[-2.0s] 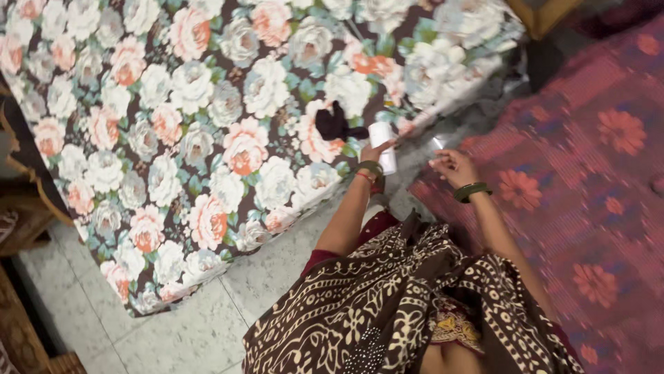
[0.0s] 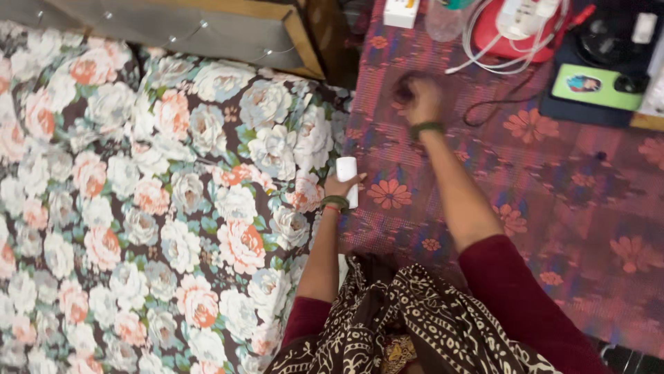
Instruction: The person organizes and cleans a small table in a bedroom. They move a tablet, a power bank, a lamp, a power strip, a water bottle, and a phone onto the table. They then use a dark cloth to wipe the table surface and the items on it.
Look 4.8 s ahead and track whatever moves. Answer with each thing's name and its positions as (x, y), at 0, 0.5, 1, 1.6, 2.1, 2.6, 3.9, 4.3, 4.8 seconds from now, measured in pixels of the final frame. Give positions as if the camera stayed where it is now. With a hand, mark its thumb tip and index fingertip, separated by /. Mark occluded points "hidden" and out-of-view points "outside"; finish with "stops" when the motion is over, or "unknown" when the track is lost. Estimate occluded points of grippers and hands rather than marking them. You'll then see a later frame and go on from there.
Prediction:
white power bank: (348, 181) (346, 166) (329, 172) (321, 181) (320, 183) (311, 183) (415, 90) (414, 98) (414, 98)
dark wiping cloth: (407, 89) (420, 51) (393, 62) (355, 139) (336, 165) (335, 190) (487, 145) (517, 129) (606, 145)
left hand: (361, 174)/(355, 172) (353, 161)/(356, 147) (333, 166)/(341, 155) (326, 170)/(333, 168) (324, 173)/(335, 170) (319, 170)/(327, 169) (413, 105)/(403, 85) (497, 153)/(496, 125) (525, 170)/(502, 133)
right hand: (408, 101)/(404, 91) (394, 83)/(394, 75) (383, 84)/(376, 72) (360, 156)/(354, 148) (352, 162)/(349, 154) (351, 196)/(348, 181) (500, 163)/(497, 155) (508, 154)/(510, 147) (585, 162)/(585, 161)

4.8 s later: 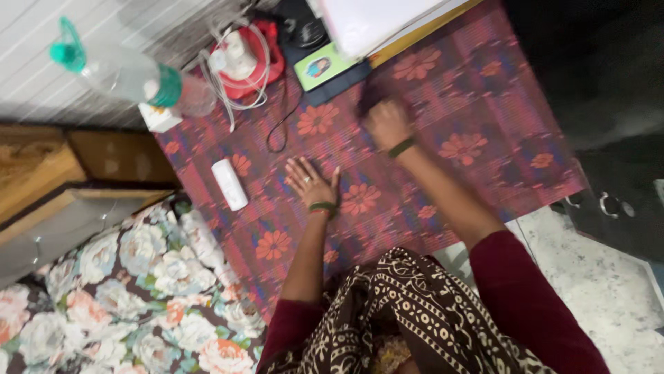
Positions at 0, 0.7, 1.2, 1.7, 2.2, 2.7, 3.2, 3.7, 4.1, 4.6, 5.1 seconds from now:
dark wiping cloth: (372, 101) (361, 160) (380, 158) (442, 177) (362, 213) (319, 250) (443, 171) (612, 149) (380, 131) (546, 73) (491, 142)
left hand: (337, 168)/(298, 158) (355, 191)/(302, 163) (345, 233)/(302, 190) (314, 267)/(279, 234) (280, 273)/(262, 258) (270, 284)/(255, 268) (314, 248)/(292, 236) (420, 197)/(388, 174) (441, 188)/(401, 154) (440, 188)/(398, 152) (400, 227)/(370, 192)
right hand: (374, 122)/(376, 120) (380, 166)/(379, 161) (386, 181)/(391, 169) (429, 197)/(434, 193) (373, 229)/(364, 213) (304, 268)/(288, 257) (439, 191)/(436, 173) (589, 158)/(592, 145) (405, 147)/(392, 137) (547, 95)/(553, 74) (459, 160)/(469, 144)

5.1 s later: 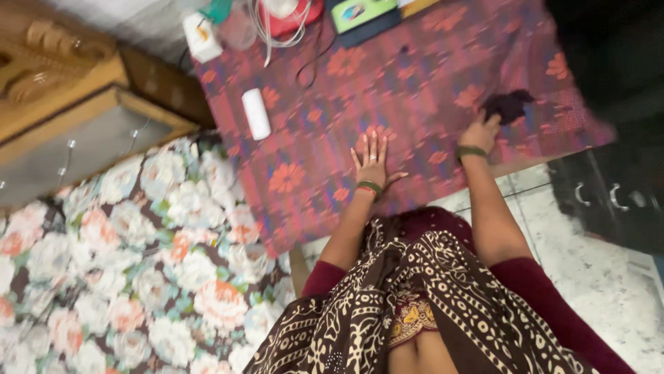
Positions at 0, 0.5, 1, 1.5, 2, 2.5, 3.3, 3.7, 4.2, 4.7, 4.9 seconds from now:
dark wiping cloth: (505, 106) (355, 142) (378, 173) (391, 173) (427, 166) (416, 136) (415, 164) (345, 216) (335, 231) (355, 220) (472, 201)
red floral tablecloth: (379, 104) (364, 112) (364, 112) (383, 107) (391, 102) (391, 102) (391, 102) (386, 113) (381, 125) (381, 121) (384, 118)
left hand: (406, 176)/(382, 138) (331, 224)/(302, 195) (373, 191)/(362, 160) (379, 180)/(380, 166) (418, 170)/(411, 146) (361, 204)/(320, 170) (356, 226)/(342, 189) (332, 199)/(334, 195) (340, 201)/(341, 196) (343, 209)/(343, 204) (339, 210)/(339, 205)
right hand: (472, 121)/(484, 107) (370, 165)/(370, 155) (398, 157)/(398, 145) (582, 157)/(603, 136) (425, 160)/(422, 139) (411, 152)/(413, 127) (411, 182)/(417, 173) (366, 224)/(354, 217) (341, 229)/(337, 221) (376, 220)/(365, 211) (481, 198)/(480, 186)

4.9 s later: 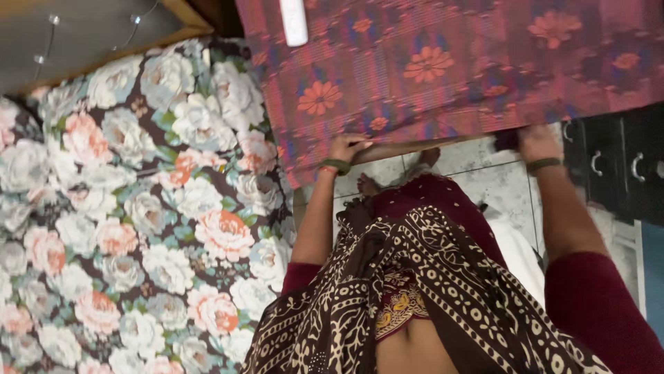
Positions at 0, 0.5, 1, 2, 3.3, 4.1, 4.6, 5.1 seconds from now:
white power bank: (294, 19) (294, 19) (294, 19) (294, 19) (291, 26) (329, 12) (388, 7) outside
dark wiping cloth: (508, 139) (483, 56) (344, 93) (339, 114) (297, 14) (336, 70) (406, 21) outside
red floral tablecloth: (441, 36) outside stops
left hand: (368, 144)/(367, 139) (381, 146)/(381, 140) (323, 138)/(329, 136) (316, 112)/(316, 112) (313, 52)/(292, 48) (330, 38)/(331, 39) (381, 48)/(378, 30) (395, 15)/outside
right hand: (520, 136)/(519, 124) (494, 58)/(502, 48) (362, 75)/(341, 81) (329, 106)/(323, 92) (299, 31)/(289, 20) (344, 64)/(338, 45) outside outside

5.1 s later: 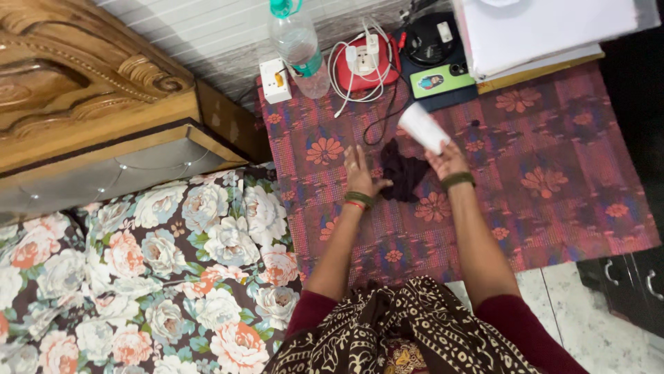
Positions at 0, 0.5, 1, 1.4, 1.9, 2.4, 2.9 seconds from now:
white power bank: (425, 129) (436, 46) (438, 47) (438, 47) (438, 47) (438, 47) hidden
dark wiping cloth: (402, 172) (402, 172) (402, 172) (394, 177) (364, 213) (328, 257) (325, 306)
left hand: (393, 186)/(361, 148) (394, 214)/(358, 165) (393, 215)/(359, 167) (389, 222)/(357, 183) (377, 274)/(344, 246) (333, 273)/(335, 271) (294, 343)/(261, 323)
right hand: (442, 138)/(439, 133) (441, 52)/(452, 56) (437, 70)/(452, 67) (391, 192)/(407, 163) (360, 217)/(361, 200) (341, 240)/(330, 225) (295, 280)/(285, 273)

